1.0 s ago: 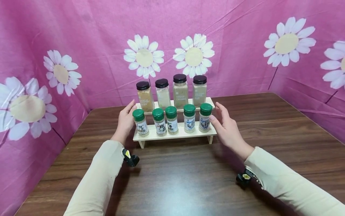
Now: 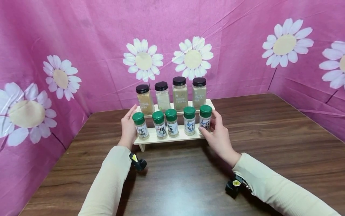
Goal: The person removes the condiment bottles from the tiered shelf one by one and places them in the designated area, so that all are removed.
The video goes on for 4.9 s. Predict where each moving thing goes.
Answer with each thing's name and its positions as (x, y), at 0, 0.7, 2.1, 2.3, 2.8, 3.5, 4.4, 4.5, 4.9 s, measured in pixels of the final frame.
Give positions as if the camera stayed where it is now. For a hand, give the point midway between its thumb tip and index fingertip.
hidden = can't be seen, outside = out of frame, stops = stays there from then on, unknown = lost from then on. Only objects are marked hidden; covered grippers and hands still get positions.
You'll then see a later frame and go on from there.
green-capped spice bottle with blue lettering: (205, 119) (205, 119) (224, 98) (228, 95) (231, 97) (231, 106) stops
right hand: (210, 119) (209, 120) (228, 97) (233, 95) (236, 97) (236, 106) (233, 85) (232, 85) (218, 94)

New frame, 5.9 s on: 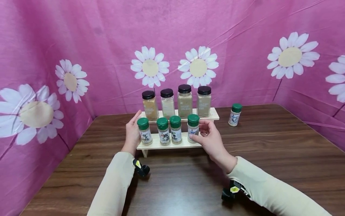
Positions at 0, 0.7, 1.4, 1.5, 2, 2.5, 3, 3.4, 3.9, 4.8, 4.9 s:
green-capped spice bottle with blue lettering: (193, 128) (192, 128) (195, 127) (196, 126) (202, 124) (212, 122) (226, 117) (237, 114) (247, 112) stops
right hand: (198, 129) (197, 130) (200, 129) (201, 128) (206, 126) (216, 123) (231, 118) (242, 115) (253, 113) (255, 113) (255, 114)

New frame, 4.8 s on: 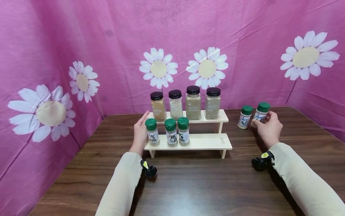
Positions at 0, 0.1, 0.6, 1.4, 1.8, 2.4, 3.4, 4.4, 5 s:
right hand: (267, 116) (267, 117) (265, 118) (269, 114) (272, 107) (259, 107) (206, 129) (189, 135) (185, 136)

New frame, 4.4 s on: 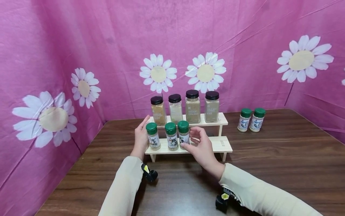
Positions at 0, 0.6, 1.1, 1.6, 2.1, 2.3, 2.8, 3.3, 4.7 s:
green-capped five-spice bottle with black lettering: (184, 135) (184, 135) (184, 136) (186, 134) (196, 129) (200, 128) (211, 128) (228, 126) (274, 116)
right hand: (189, 137) (185, 139) (186, 139) (189, 137) (198, 132) (203, 131) (215, 130) (230, 129) (276, 118)

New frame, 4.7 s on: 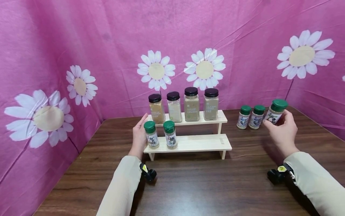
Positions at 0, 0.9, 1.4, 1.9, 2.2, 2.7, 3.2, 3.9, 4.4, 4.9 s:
right hand: (276, 115) (281, 119) (278, 119) (277, 120) (280, 119) (287, 112) (283, 105) (255, 99) (225, 107) (202, 119)

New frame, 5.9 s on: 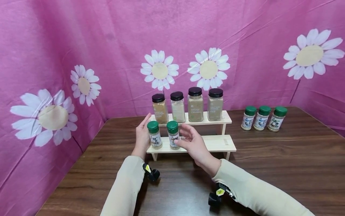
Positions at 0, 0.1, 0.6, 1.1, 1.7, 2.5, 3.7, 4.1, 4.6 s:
green-capped pepper salt bottle with black lettering: (174, 135) (174, 135) (174, 135) (174, 136) (174, 135) (184, 129) (210, 126) (224, 123) (239, 120)
right hand: (182, 133) (180, 134) (175, 134) (175, 137) (175, 137) (182, 133) (210, 128) (225, 125) (240, 120)

